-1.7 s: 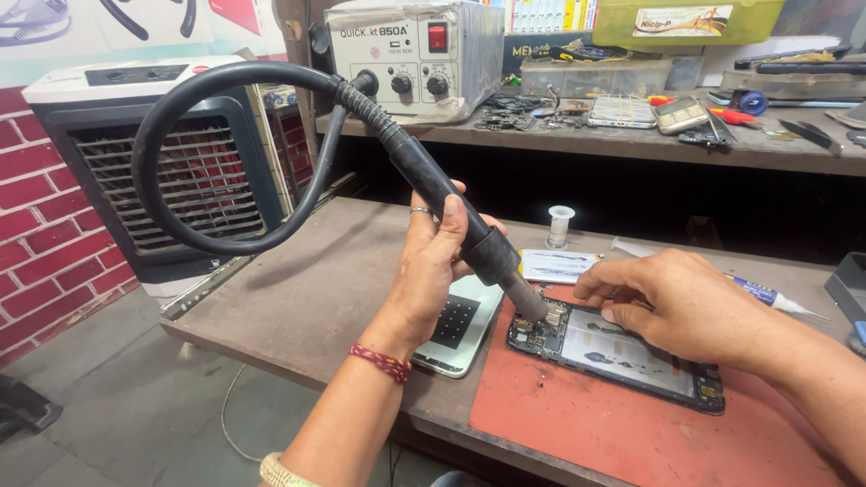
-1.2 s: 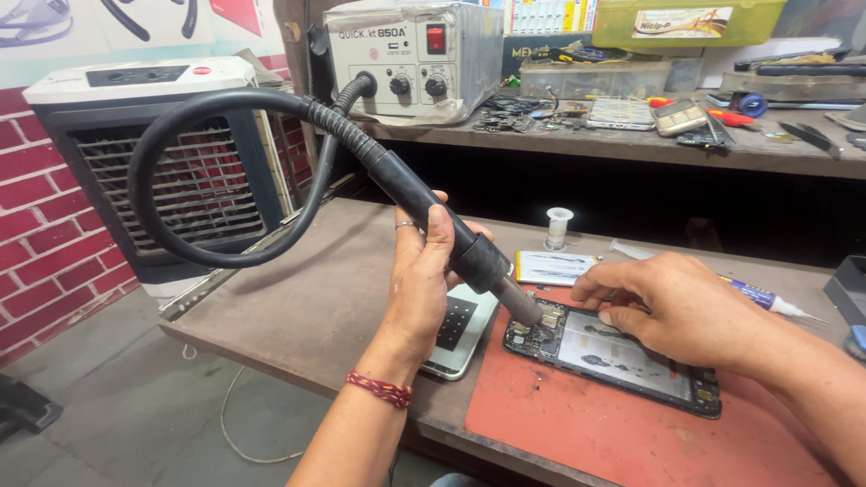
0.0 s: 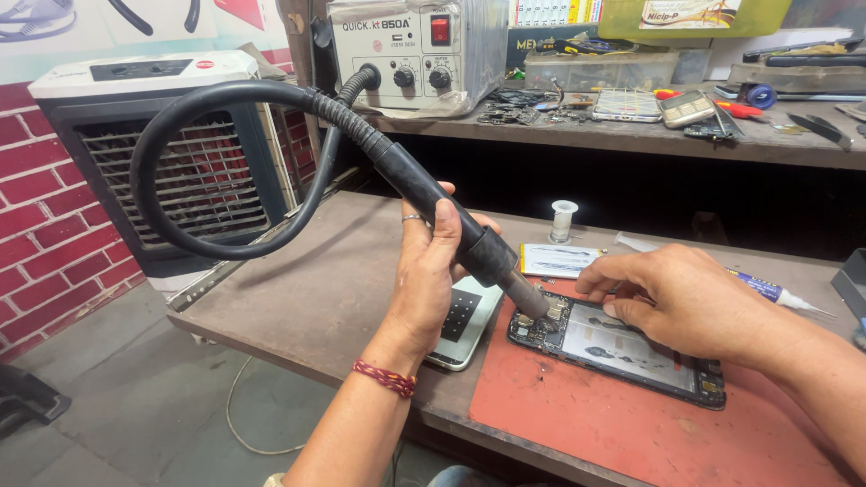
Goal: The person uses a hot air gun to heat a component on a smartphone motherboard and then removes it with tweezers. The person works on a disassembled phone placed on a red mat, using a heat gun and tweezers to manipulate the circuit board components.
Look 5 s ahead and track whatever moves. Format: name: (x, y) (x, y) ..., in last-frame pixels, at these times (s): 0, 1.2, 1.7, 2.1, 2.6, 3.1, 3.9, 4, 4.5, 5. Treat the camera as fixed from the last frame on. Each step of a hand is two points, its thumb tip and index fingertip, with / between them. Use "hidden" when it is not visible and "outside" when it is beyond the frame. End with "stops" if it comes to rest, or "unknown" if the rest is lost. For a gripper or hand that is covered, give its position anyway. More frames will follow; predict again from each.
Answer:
black hot air gun with hose: (447, 216) (446, 208) (443, 208) (443, 209) (440, 205) (439, 205) (448, 207) (448, 208) (467, 194) (462, 201)
left hand: (441, 199)/(452, 187) (447, 189)/(450, 179) (441, 192)/(450, 185) (440, 191)/(446, 183) (436, 188)/(441, 180) (437, 192)/(442, 181) (449, 189)/(452, 179) (450, 189)/(455, 178) (471, 176)/(476, 172) (460, 181)/(466, 175)

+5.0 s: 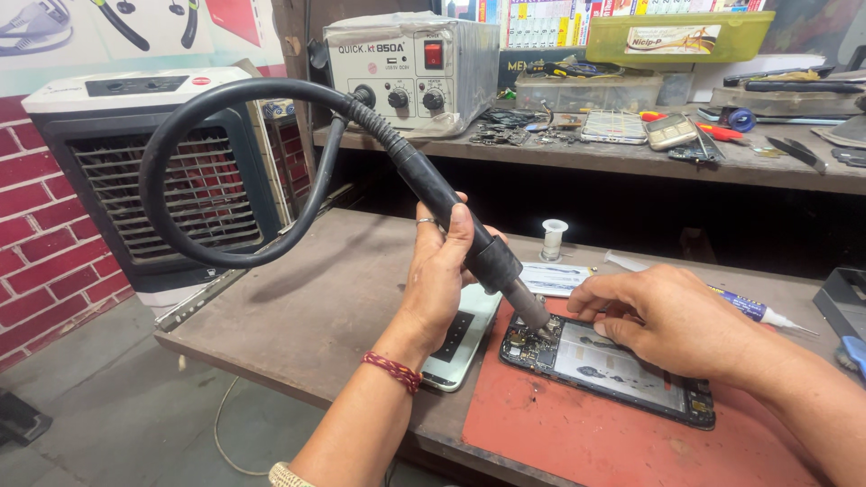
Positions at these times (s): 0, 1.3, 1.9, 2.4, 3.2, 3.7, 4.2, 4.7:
black hot air gun with hose: (457, 222) (464, 219) (460, 216) (451, 217) (428, 208) (424, 214) stops
left hand: (455, 202)/(461, 196) (467, 201)/(467, 192) (467, 202)/(463, 190) (454, 200)/(456, 192) (427, 191)/(435, 185) (424, 201)/(426, 194) (430, 201)/(433, 192) (422, 201)/(425, 192)
right hand: (593, 327)/(572, 306) (594, 327)/(571, 305) (595, 326)/(570, 305) (593, 324)/(573, 302) (617, 318)/(597, 296) (572, 335)/(554, 312) stops

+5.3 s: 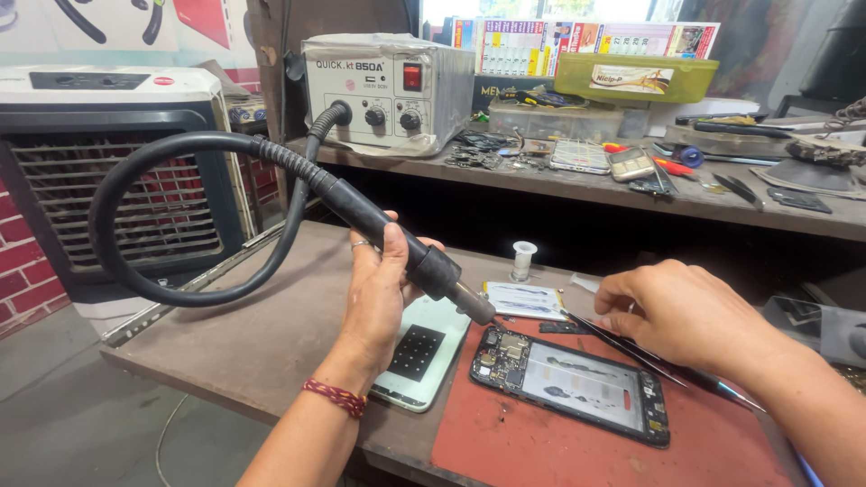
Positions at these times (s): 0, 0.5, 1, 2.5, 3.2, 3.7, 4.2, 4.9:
black tweezers: (620, 345) (619, 344) (552, 266) (561, 271) (593, 251) (598, 252) (599, 253) (550, 277)
right hand: (601, 325)/(606, 313) (605, 343)/(612, 337) (546, 265)/(541, 256) (565, 272)/(557, 263) (591, 253)/(588, 246) (596, 252)/(595, 246) (599, 253)/(597, 247) (553, 281)/(541, 273)

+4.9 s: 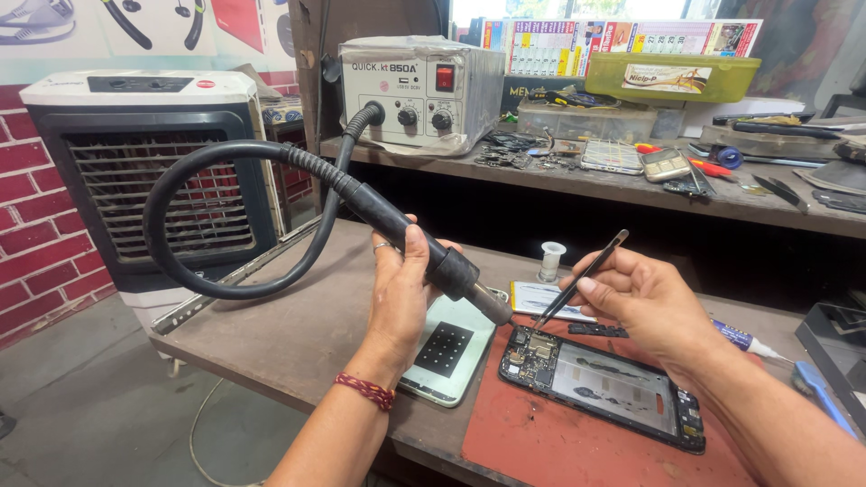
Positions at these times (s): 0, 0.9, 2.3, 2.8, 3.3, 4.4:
black hot air gun with hose: (411, 241) (411, 240) (446, 237) (447, 242) (475, 235) (589, 258)
black tweezers: (582, 279) (587, 275) (595, 297) (584, 320) (633, 347) (657, 352)
left hand: (410, 225)/(417, 218) (411, 226)/(415, 218) (445, 224)/(453, 210) (446, 228)/(455, 215) (477, 224)/(485, 209) (607, 252)/(595, 235)
right hand: (585, 282)/(572, 275) (590, 278)/(579, 270) (597, 308)/(587, 281) (597, 330)/(585, 309) (613, 330)/(606, 312) (682, 382)/(674, 368)

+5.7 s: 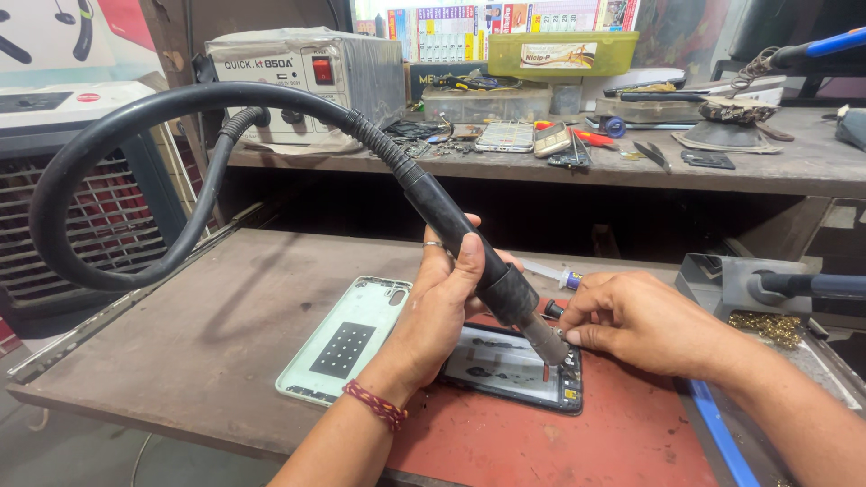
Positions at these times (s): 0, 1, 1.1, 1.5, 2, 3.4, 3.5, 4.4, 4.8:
black hot air gun with hose: (465, 243) (462, 242) (455, 238) (406, 222) (313, 193) (124, 82) (128, 78) (147, 49) (80, 11)
left hand: (467, 232)/(476, 218) (464, 230)/(476, 219) (455, 226)/(466, 213) (404, 211)/(414, 200) (312, 179)/(314, 164) (108, 60)/(40, 90) (111, 51)/(37, 66) (79, 24)/(93, 37) (49, 3)/outside
right hand: (565, 341)/(562, 328) (569, 341)/(561, 329) (567, 338)/(560, 328) (572, 295)/(568, 284) (519, 303)/(512, 293) (246, 84)/(238, 79) (254, 91)/(251, 82) (195, 53)/(181, 31) outside

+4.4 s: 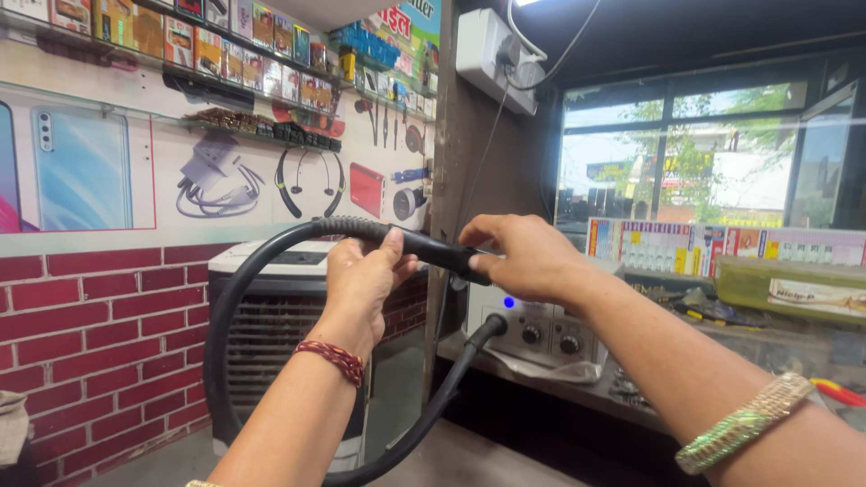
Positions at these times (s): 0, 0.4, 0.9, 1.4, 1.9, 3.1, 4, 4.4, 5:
black hot air gun with hose: (436, 253) (400, 221) (419, 251) (425, 272) (427, 283) (428, 267) (443, 275) (441, 274) (452, 278)
left hand: (397, 231)/(400, 239) (385, 216)/(370, 202) (411, 255)/(392, 242) (417, 277)/(398, 268) (423, 299)/(404, 294) (416, 271)/(414, 270) (435, 281)/(434, 283) (421, 283)/(429, 294) (443, 290)/(439, 282)
right hand: (475, 262)/(465, 242) (501, 213)/(480, 212) (471, 237)/(456, 234) (472, 251)/(459, 248) (477, 259)/(463, 262) (473, 264)/(466, 267) (478, 264)/(473, 268) (479, 260)/(474, 265) (485, 258)/(475, 262)

